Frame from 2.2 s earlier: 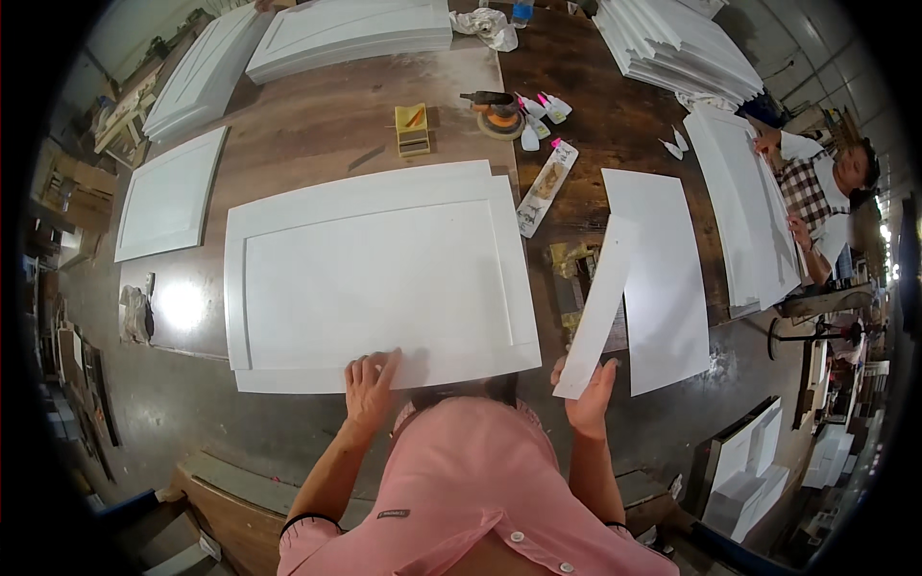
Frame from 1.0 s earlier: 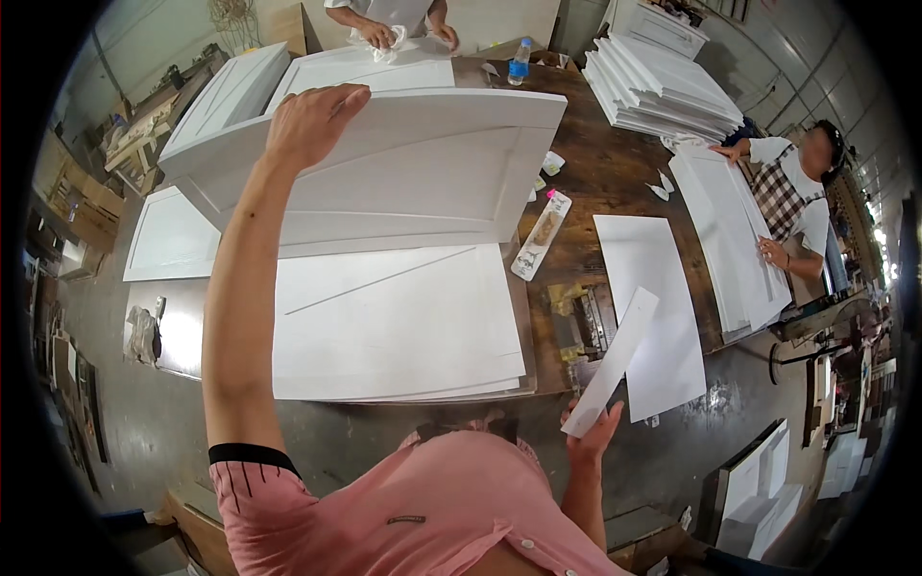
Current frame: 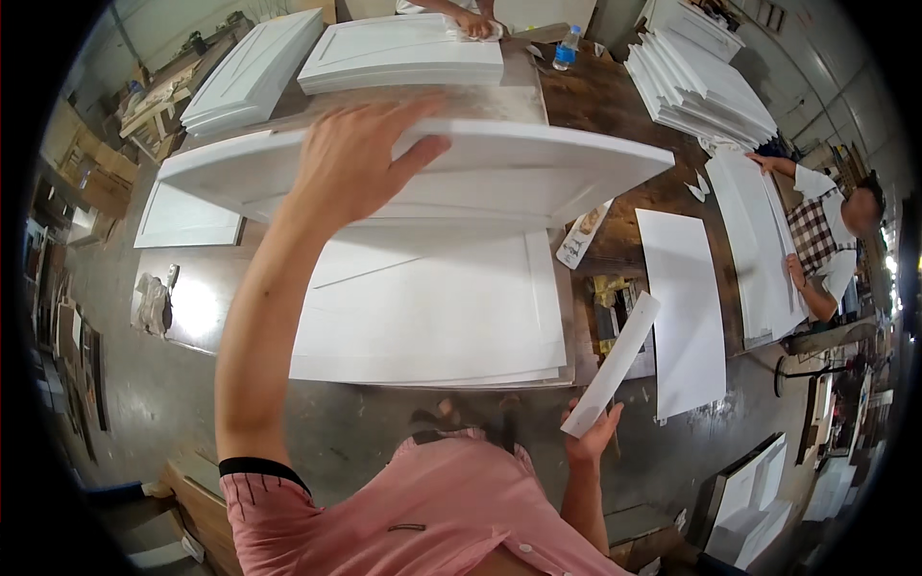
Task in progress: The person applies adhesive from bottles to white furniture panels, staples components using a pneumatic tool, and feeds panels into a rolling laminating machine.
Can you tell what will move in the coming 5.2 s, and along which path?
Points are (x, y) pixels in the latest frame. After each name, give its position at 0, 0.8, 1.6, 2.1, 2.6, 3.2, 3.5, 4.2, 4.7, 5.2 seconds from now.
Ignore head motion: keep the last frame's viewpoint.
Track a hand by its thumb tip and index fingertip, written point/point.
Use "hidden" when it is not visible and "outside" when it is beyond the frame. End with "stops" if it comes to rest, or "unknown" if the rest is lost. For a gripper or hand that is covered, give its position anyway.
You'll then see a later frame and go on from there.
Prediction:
white framed cabinet door: (418, 173) (431, 281) (422, 279) stops
narrow white strip: (614, 366) (593, 411) hidden hidden hidden hidden hidden hidden hidden hidden
left hand: (436, 147)/(433, 112) (430, 387)/(446, 343) (430, 356)/(439, 323) (498, 364)/(493, 374) (520, 379)/(509, 390) (543, 367)/(539, 363) (530, 372)/(533, 347) (488, 361)/(499, 342) (480, 348)/(479, 332) (479, 351)/(476, 335)
right hand: (627, 405)/(594, 391) (598, 449)/(568, 440) (556, 402)/(557, 401) (582, 403)/(582, 392) (646, 360)/(661, 348) (674, 391)/(686, 400) (670, 397)/(670, 396) (654, 460)/(649, 457) (657, 417)/(665, 414) (590, 307)/(622, 278)

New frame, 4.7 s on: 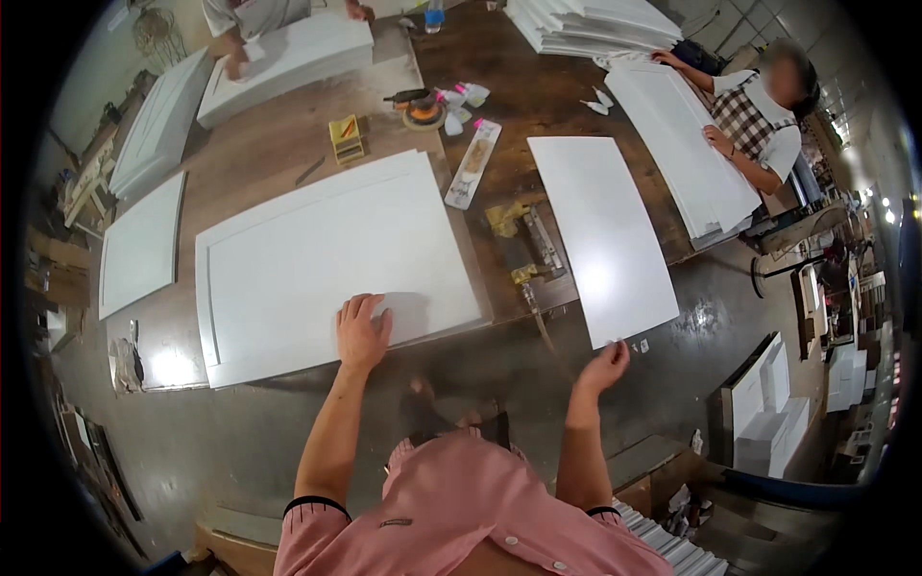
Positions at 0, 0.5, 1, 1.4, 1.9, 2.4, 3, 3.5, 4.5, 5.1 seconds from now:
yellow pneumatic staple gun: (519, 239) (531, 239) (624, 338) (672, 411) (636, 420) (637, 423) (634, 416) (629, 416) (607, 336) (511, 248)
left hand: (388, 312)/(382, 298) (388, 315)/(381, 301) (564, 366)/(571, 306) (566, 427)/(594, 394) (634, 397)/(634, 393) (633, 386)/(628, 387) (634, 396)/(626, 397) (650, 383)/(642, 379) (480, 328)/(491, 323) (449, 357)/(455, 356)
right hand: (610, 343)/(619, 338) (499, 247)/(521, 209) (655, 353)/(648, 310) (697, 436)/(699, 396) (674, 443)/(673, 393) (671, 445)/(674, 391) (668, 429)/(668, 382) (668, 425)/(653, 391) (639, 348)/(638, 311) (528, 262)/(546, 247)

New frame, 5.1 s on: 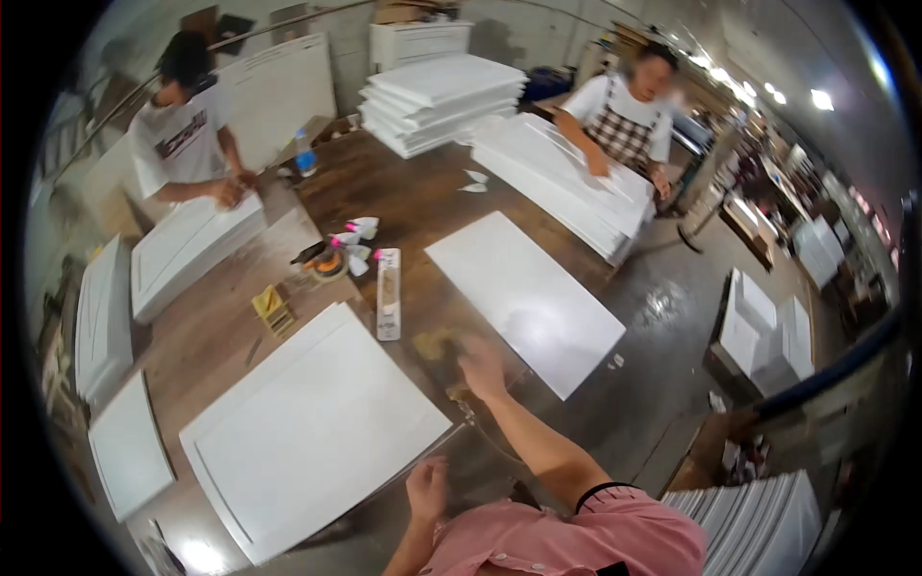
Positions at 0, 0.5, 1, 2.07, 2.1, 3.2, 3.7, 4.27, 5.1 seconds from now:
thin flat white panel: (526, 300) (522, 304) (654, 362) (728, 253) (727, 247) (689, 142) (681, 133) (671, 143) (670, 136)
left hand: (442, 465)/(446, 462) (527, 427)/(528, 425) (669, 388)/(662, 398) (790, 189)/(795, 188) (787, 184)/(792, 183) (695, 143)/(691, 143) (681, 134)/(677, 136) (669, 148)/(666, 152) (670, 148)/(667, 148)
right hand: (469, 359)/(478, 339) (571, 370)/(560, 369) (706, 389)/(697, 389) (742, 266)/(741, 270) (742, 260)/(741, 264) (707, 170)/(704, 172) (711, 209)/(712, 212) (711, 182)/(709, 188) (704, 153)/(702, 156)

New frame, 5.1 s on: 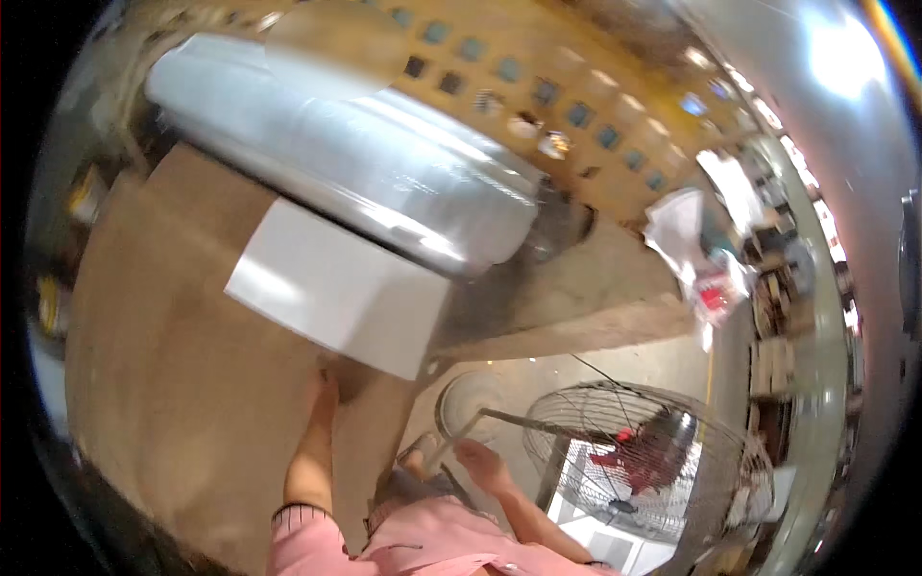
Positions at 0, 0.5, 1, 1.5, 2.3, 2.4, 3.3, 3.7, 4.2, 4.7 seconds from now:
left hand: (341, 369)/(333, 359) (370, 422)/(359, 405) (366, 422)/(356, 402) (362, 426)/(360, 413) (370, 423)/(365, 404) (371, 425)/(364, 405) (367, 422)/(357, 404) (368, 423)/(360, 404) (371, 422)/(362, 403) (362, 424)/(350, 402)
right hand: (463, 454)/(461, 443) (417, 456)/(412, 438) (502, 489)/(499, 484) (476, 461)/(472, 456) (483, 464)/(480, 461) (483, 462)/(479, 460) (478, 462)/(475, 458) (476, 462)/(474, 458) stops

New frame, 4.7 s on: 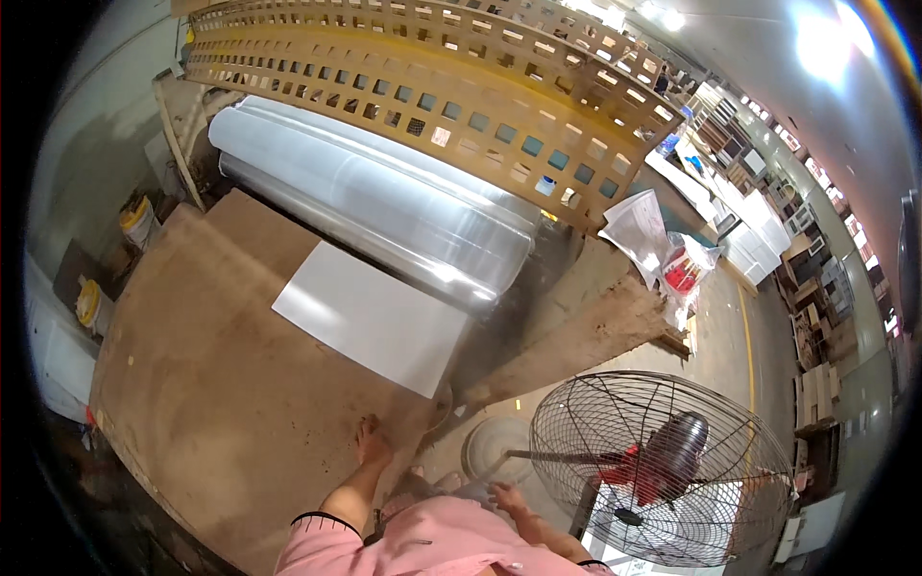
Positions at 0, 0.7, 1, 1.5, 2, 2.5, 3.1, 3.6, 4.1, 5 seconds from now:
left hand: (386, 436)/(378, 416) (389, 435)/(385, 422) (383, 433)/(379, 418) (391, 435)/(387, 418) (395, 429)/(381, 416) (391, 435)/(380, 419) (395, 435)/(377, 416) (393, 435)/(378, 419) (385, 425)/(377, 408) (425, 366)/(420, 342)

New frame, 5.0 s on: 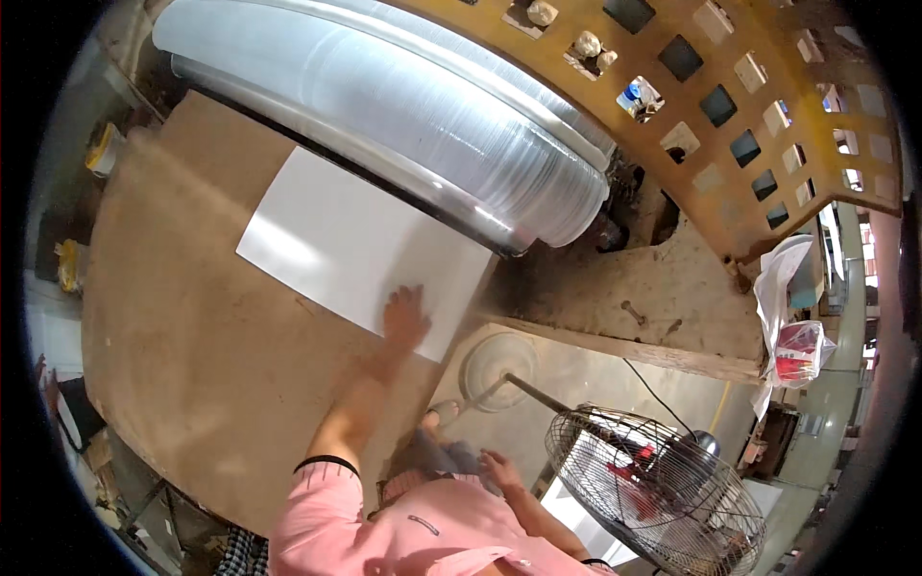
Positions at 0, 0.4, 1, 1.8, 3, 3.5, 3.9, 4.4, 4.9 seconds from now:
left hand: (423, 317)/(417, 286) (464, 324)/(442, 295) (408, 337)/(397, 326) (397, 372)/(390, 358) (382, 383)/(380, 378) (382, 385)/(383, 378) (381, 390)/(382, 381) (389, 393)/(385, 384) (410, 356)/(406, 346)
right hand: (484, 456)/(481, 450) (489, 452)/(486, 446) (493, 450)/(489, 444) (485, 425)/(481, 417) (497, 436)/(492, 429) (498, 437)/(494, 430) (497, 437)/(494, 430) (490, 444)/(487, 437) (489, 456)/(485, 451)

